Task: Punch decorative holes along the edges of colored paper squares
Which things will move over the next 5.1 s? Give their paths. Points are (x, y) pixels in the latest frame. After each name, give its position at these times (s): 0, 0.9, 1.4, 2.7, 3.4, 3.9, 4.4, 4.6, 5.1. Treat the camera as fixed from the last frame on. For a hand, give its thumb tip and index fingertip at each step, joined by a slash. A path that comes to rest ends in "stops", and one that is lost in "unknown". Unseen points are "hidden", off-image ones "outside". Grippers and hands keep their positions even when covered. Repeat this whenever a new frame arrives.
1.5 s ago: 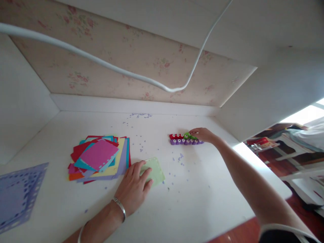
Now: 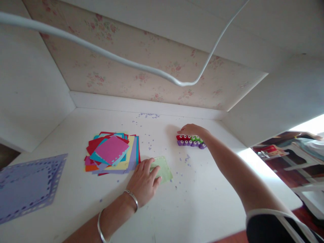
group of red craft punches: (183, 138) (181, 138) (173, 134) (146, 118) stops
right hand: (177, 134)/(182, 136) (177, 140)/(175, 132) (169, 135)/(170, 133) (184, 129)/(183, 129) (192, 138)/(194, 138) unknown

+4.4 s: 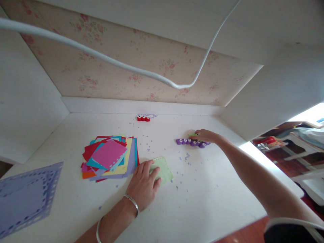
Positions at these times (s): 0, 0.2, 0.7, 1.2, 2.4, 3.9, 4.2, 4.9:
pair of green craft punches: (193, 136) (193, 135) (190, 134) (162, 124) (152, 118) stops
pair of green craft punches: (199, 137) (199, 137) (199, 137) (199, 137) (199, 137) (177, 126) (163, 120) (159, 117)
right hand: (190, 138)/(194, 136) (191, 138)/(192, 133) (188, 136)/(188, 132) (159, 125)/(162, 124) (152, 119)/(151, 114) (178, 127)/(177, 125) (164, 122)/(163, 120) (164, 119)/(159, 115)

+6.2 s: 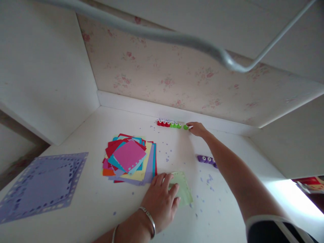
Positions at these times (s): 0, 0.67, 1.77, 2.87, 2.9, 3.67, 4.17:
group of purple craft punches: (205, 159) (205, 159) (198, 158) (159, 129) (158, 129) (163, 128) (163, 128)
group of purple craft punches: (215, 164) (215, 164) (215, 164) (215, 164) (215, 164) (215, 164) (224, 168)
right hand: (190, 128)/(186, 124) (199, 136)/(199, 137) (190, 155)/(195, 154) (158, 126)/(165, 123) (158, 126)/(165, 122) (218, 159)/(223, 156) (218, 168)/(223, 161)

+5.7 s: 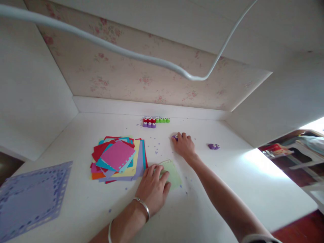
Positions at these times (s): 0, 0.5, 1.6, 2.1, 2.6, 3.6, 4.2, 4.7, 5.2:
group of purple craft punches: (177, 138) (160, 125) stops
purple craft punch: (212, 146) (212, 146) (212, 146) (212, 146) (212, 146) (206, 143) (169, 123) stops
purple craft punch: (217, 146) (217, 146) (217, 146) (217, 146) (217, 146) (212, 144) (173, 124) stops
left hand: (168, 183)/(170, 176) (168, 184)/(169, 175) (169, 184)/(170, 175) (170, 184)/(170, 175) (170, 184)/(170, 175) (170, 182)/(172, 175) (169, 183)/(171, 175) (170, 183)/(172, 175) (169, 178)/(170, 169)
right hand: (174, 138)/(178, 136) (158, 125)/(164, 122) (163, 125)/(164, 121) (165, 126)/(164, 127) (156, 129)/(153, 129) (207, 144)/(212, 140) (170, 125)/(173, 121) (179, 137)/(177, 137) (179, 155)/(184, 166)

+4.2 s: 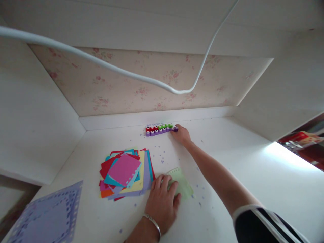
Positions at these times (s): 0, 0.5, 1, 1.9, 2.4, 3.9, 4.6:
light green paper square: (181, 184) (181, 184) (181, 180) (186, 177) stops
left hand: (179, 195)/(179, 185) (179, 195)/(180, 186) (178, 190)/(178, 179) (174, 190)/(181, 183) (181, 195)/(187, 184) (182, 196)/(184, 185) (182, 195)/(184, 185)
right hand: (173, 131)/(176, 126) (183, 142)/(182, 142) (185, 163)/(193, 174) (196, 150)/(195, 149) (192, 155)/(191, 152) (189, 161)/(185, 161) (190, 160)/(185, 159)

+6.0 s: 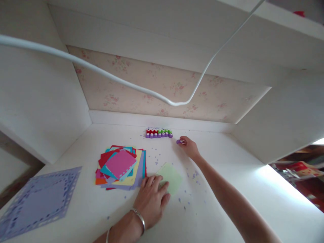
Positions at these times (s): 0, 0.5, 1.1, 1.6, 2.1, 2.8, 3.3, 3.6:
light green paper square: (170, 178) (170, 178) (171, 174) (174, 176) (177, 181) (176, 183) (177, 184) (177, 185)
purple craft punch: (180, 142) (167, 183) (160, 171) (161, 171) (161, 172) stops
left hand: (169, 194)/(171, 185) (167, 186)/(168, 178) (157, 176)/(159, 168) (157, 174)/(159, 168) (157, 176)/(159, 170) (158, 176)/(161, 171) stops
right hand: (179, 144)/(179, 139) (168, 188)/(167, 179) (174, 179)/(174, 164) (181, 170)/(179, 171) (179, 171)/(177, 171) (178, 173)/(176, 174) stops

